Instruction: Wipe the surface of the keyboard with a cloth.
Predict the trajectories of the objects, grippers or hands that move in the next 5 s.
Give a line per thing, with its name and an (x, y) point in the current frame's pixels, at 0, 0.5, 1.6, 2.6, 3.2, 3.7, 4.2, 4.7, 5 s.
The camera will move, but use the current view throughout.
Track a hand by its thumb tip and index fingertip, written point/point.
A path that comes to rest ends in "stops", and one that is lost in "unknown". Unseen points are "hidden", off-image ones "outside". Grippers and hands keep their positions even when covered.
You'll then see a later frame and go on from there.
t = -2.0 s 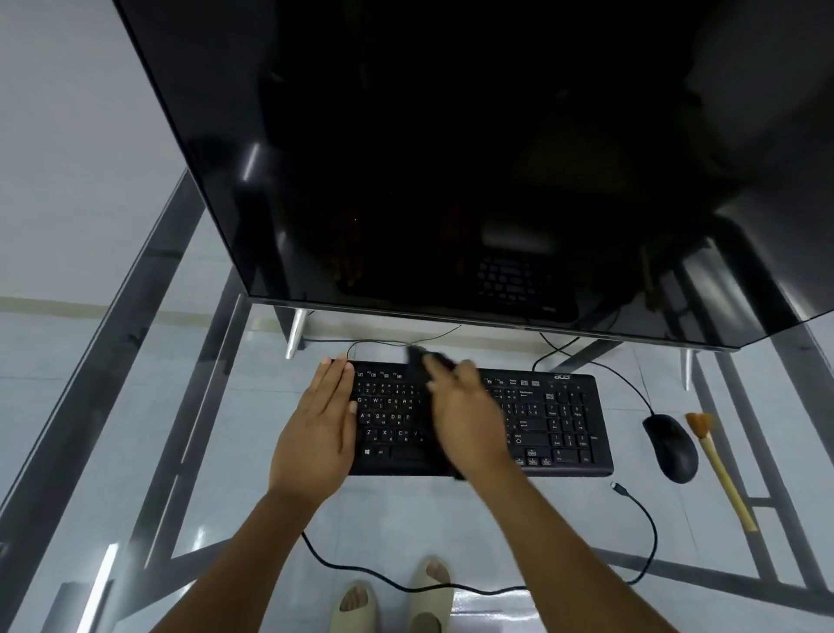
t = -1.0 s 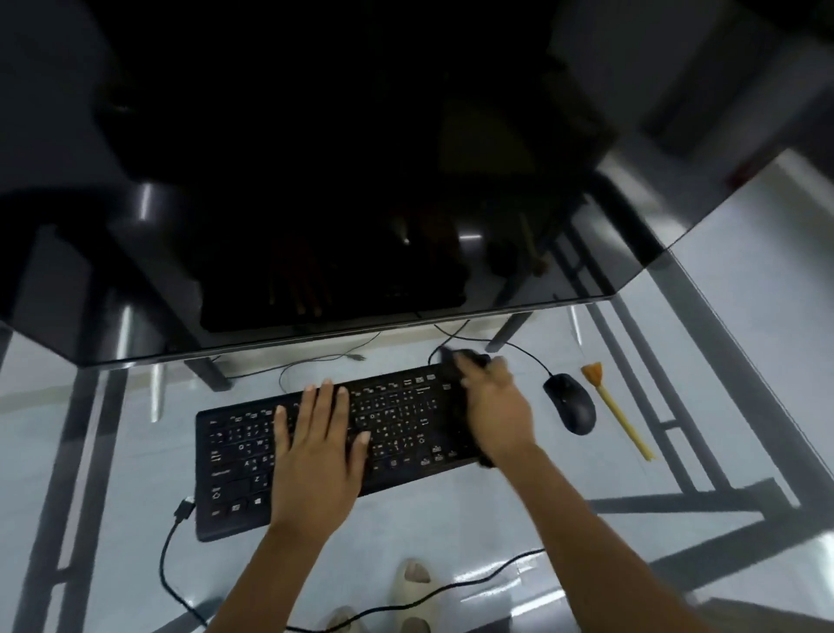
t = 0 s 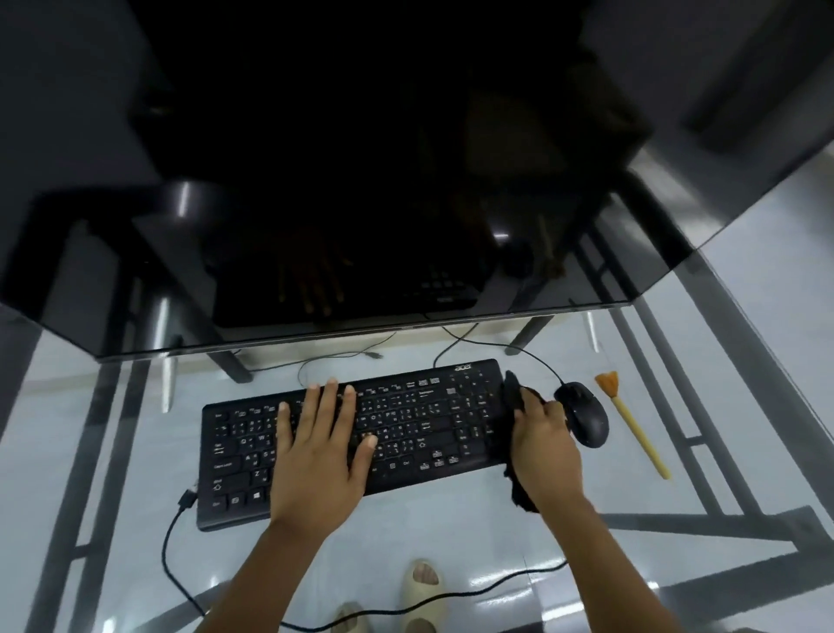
black cleaning cloth: (515, 431) (469, 419) (383, 495) (346, 419) (237, 492) (227, 466) (269, 415) (286, 435) (359, 421)
left hand: (367, 435)/(346, 392) (355, 433)/(345, 391) (355, 436)/(346, 395) (268, 462)/(243, 416) (236, 517)/(189, 405) (235, 522)/(183, 404) (229, 528)/(174, 406) (227, 492)/(199, 409) (205, 464)/(202, 415)
right hand: (521, 413)/(526, 390) (479, 418)/(468, 389) (385, 528)/(358, 495) (325, 460)/(318, 419) (228, 529)/(196, 499) (238, 464)/(212, 436) (276, 415)/(261, 384) (279, 462)/(265, 427) (362, 395)/(359, 361)

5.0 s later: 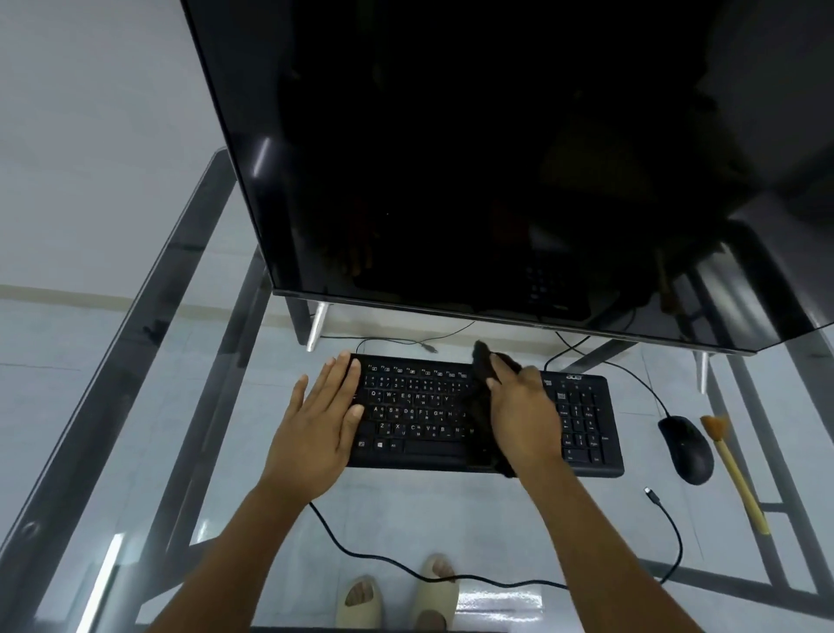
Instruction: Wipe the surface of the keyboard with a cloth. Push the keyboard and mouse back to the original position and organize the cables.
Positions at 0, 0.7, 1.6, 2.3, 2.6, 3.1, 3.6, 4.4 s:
black cleaning cloth: (485, 402) (490, 414) (578, 410) (563, 416) (543, 439) (632, 457) outside (772, 474)
left hand: (355, 404)/(353, 361) (372, 399)/(366, 358) (469, 414)/(462, 374) (470, 415)/(465, 375) (495, 421)/(480, 387) (670, 417)/(664, 408) outside/(820, 493) (796, 476)/(788, 421)
right hand: (494, 378)/(493, 347) (488, 433)/(486, 389) (602, 390)/(605, 365) (587, 394)/(582, 367) (566, 428)/(565, 393) (676, 454)/(677, 466) outside (811, 474)/(815, 447)

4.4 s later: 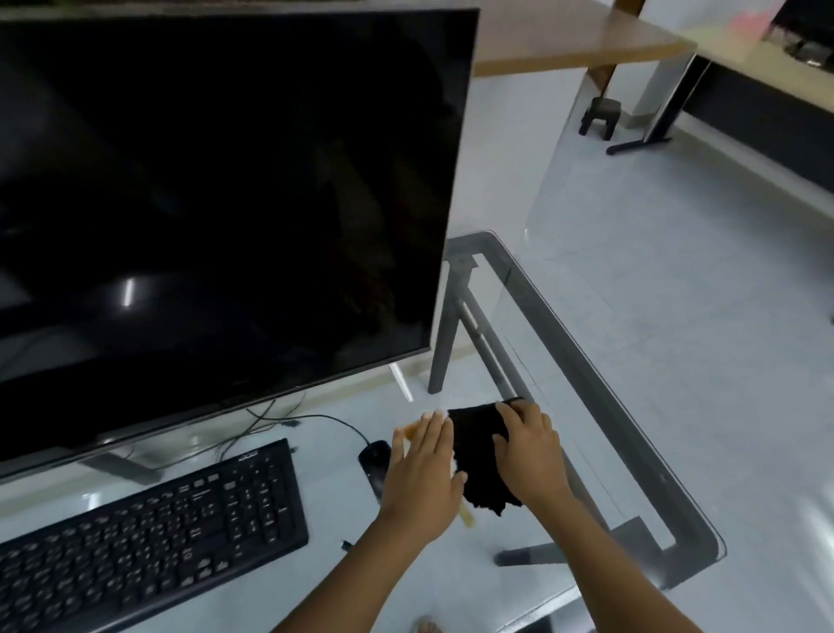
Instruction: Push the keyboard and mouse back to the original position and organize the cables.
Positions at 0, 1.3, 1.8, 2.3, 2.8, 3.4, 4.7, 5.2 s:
black cleaning cloth: (481, 454) (502, 449) stops
black keyboard: (137, 546) (126, 560) (117, 515) (94, 502) (91, 489) (87, 497) stops
black wired mouse: (377, 466) (377, 466) (377, 466) (377, 466) (377, 466) (381, 471) (366, 397) (366, 397)
black USB cable: (348, 547) (348, 547) (348, 547) (348, 547) (348, 547) (348, 547) (348, 547) outside
left hand: (461, 461)/(446, 408) outside outside (7, 589)/outside (16, 555)/outside (228, 485)/(213, 432) (185, 494)/(188, 452) outside
right hand: (503, 441)/(502, 412) (254, 520)/(292, 501) (245, 479)/(278, 466) (211, 518)/(259, 445) (222, 482)/(259, 424) (372, 525)/(384, 470) (284, 480)/(283, 436) (31, 585)/(18, 535)

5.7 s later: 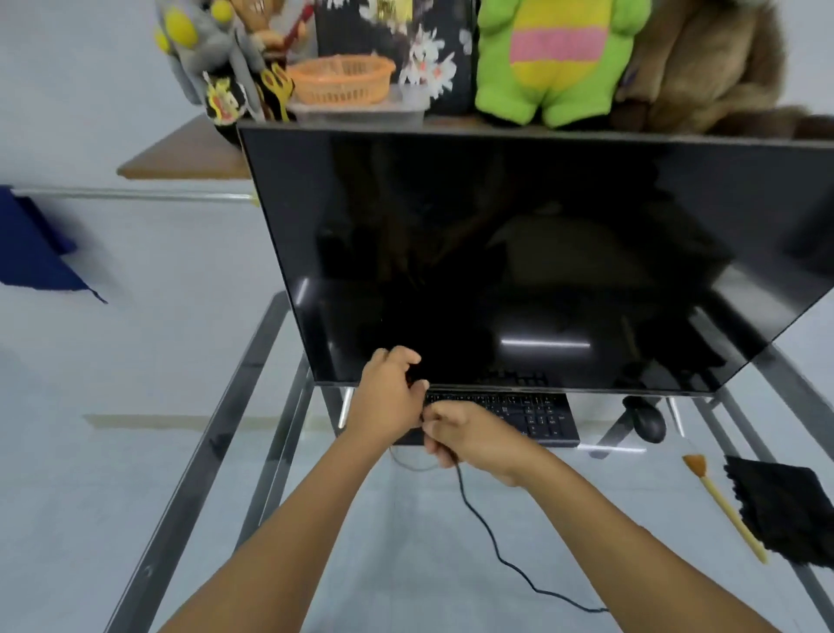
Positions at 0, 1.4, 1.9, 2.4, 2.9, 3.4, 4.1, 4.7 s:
black USB cable: (500, 559) outside outside (825, 55) (673, 185) (748, 160) (650, 200) (636, 325)
left hand: (424, 376)/(421, 359) (597, 143)/(623, 257) (535, 37)/(569, 41) (669, 90)/(700, 159) (608, 149)/(604, 222) (722, 126)/(680, 234) (618, 154)/(617, 206) (617, 303)/(622, 311)
right hand: (426, 424)/(418, 436) (629, 120)/(624, 148) (533, 214)/(520, 243) (608, 138)/(616, 151) (606, 217)/(587, 234) (661, 129)/(637, 163) (633, 162)/(589, 209) (658, 288)/(646, 317)

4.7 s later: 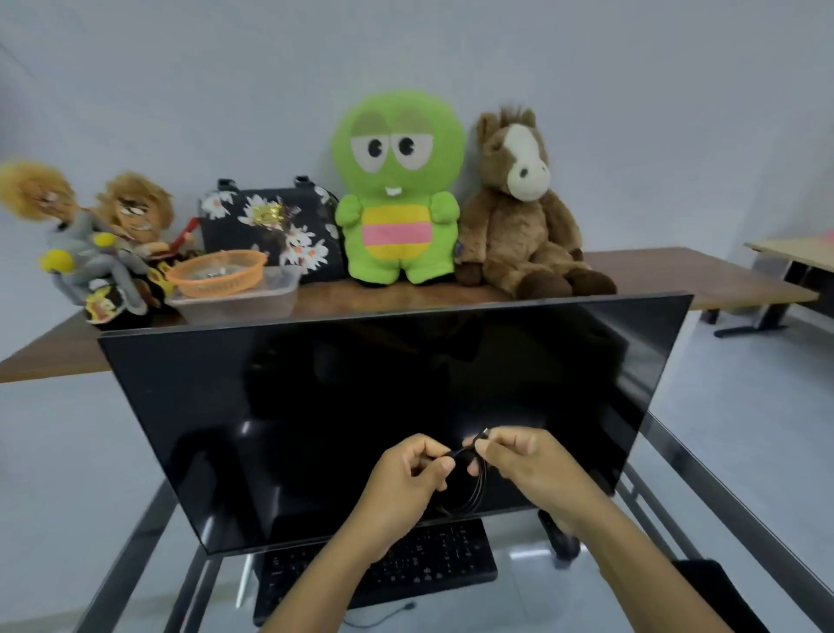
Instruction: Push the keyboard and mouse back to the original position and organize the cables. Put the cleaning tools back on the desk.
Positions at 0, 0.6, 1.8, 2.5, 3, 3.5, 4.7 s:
black cleaning cloth: (717, 594) (717, 594) (717, 594) (696, 606) (734, 591) outside (683, 278)
black USB cable: (459, 480) (526, 567) (523, 523) (523, 523) (523, 523) hidden hidden
yellow cleaning brush: hidden (617, 546) (617, 546) (669, 584) (703, 558) (804, 324) (667, 283)
left hand: (452, 455)/(458, 462) (522, 544)/(519, 545) (506, 568)/(503, 526) (649, 582)/(616, 585) (675, 576)/(666, 588) (784, 308)/(774, 324) (636, 279)/(628, 298)
right hand: (476, 441)/(470, 469) (549, 549)/(540, 556) (513, 579)/(513, 542) (734, 609)/(748, 591) (764, 585)/(763, 589) outside (659, 282)/(664, 271)

